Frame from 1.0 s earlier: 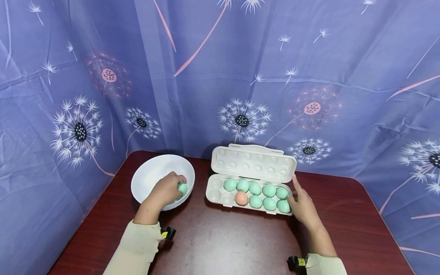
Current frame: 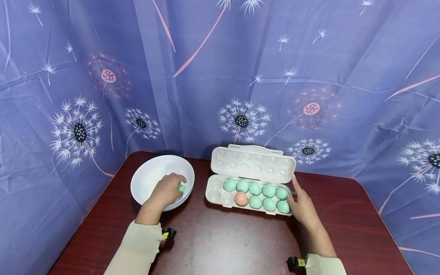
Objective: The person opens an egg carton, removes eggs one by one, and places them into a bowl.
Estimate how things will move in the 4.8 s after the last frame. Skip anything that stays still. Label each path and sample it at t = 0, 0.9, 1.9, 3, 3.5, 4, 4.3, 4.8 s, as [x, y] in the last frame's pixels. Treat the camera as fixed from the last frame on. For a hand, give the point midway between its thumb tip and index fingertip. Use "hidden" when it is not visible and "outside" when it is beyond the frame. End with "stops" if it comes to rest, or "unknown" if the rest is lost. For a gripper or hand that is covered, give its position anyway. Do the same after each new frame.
green egg: [230, 185] [230, 185] [230, 185] [230, 184] [230, 183] [229, 177] [226, 176] [213, 172]
left hand: [185, 187] [200, 170] [230, 180] [235, 183] [235, 181] [234, 176] [231, 176] [218, 171]

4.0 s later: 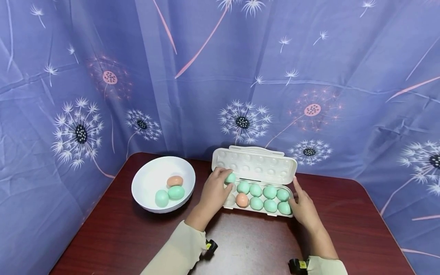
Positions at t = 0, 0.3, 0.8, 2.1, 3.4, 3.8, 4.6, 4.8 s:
green egg: [230, 178] [227, 177] [214, 173] [174, 170] [158, 180] [158, 182] stops
left hand: [235, 177] [232, 177] [219, 173] [179, 168] [161, 179] stops

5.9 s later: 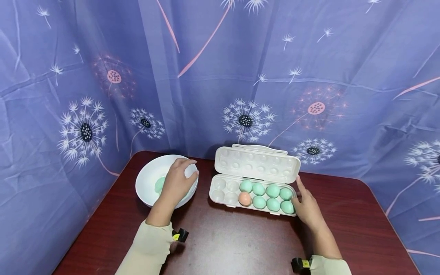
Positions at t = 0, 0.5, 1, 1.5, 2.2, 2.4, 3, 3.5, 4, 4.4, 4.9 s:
brown egg: [245, 199] [245, 199] [245, 199] [245, 199] [245, 199] [245, 199] [242, 192] [233, 183] [218, 171] [205, 167] [189, 161]
left hand: [199, 167] [221, 176] [237, 188] [249, 199] [251, 199] [251, 200] [248, 194] [238, 182] [223, 170] [209, 165] [193, 158]

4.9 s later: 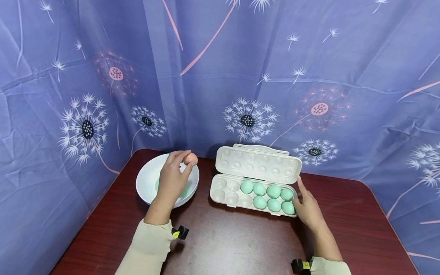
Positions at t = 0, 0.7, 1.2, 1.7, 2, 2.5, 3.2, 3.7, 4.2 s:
brown egg: [190, 160] [186, 169] [188, 175] [189, 177] [190, 178] [190, 179] hidden hidden [186, 182]
left hand: [194, 158] [192, 167] [192, 172] [194, 175] [195, 175] [194, 177] [196, 170] [211, 169] [227, 177]

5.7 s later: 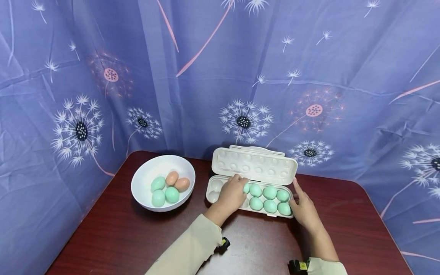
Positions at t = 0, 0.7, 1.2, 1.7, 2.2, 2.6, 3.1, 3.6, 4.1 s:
green egg: [245, 188] [245, 188] [245, 185] [240, 181] [228, 177] [215, 175] [198, 170] [184, 169] [183, 179]
left hand: [249, 187] [247, 188] [250, 185] [245, 181] [232, 176] [220, 175] [203, 168] [188, 168] [188, 179]

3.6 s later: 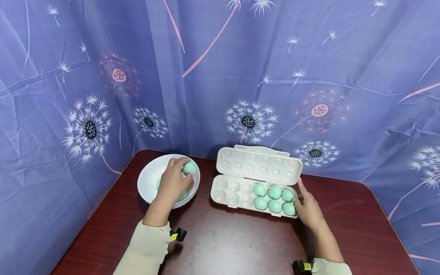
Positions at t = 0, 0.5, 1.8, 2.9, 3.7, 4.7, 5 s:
green egg: [189, 168] [188, 178] [189, 186] hidden [186, 188] stops
left hand: [193, 167] [193, 178] [191, 185] [196, 172] [224, 183] [259, 201] [263, 201]

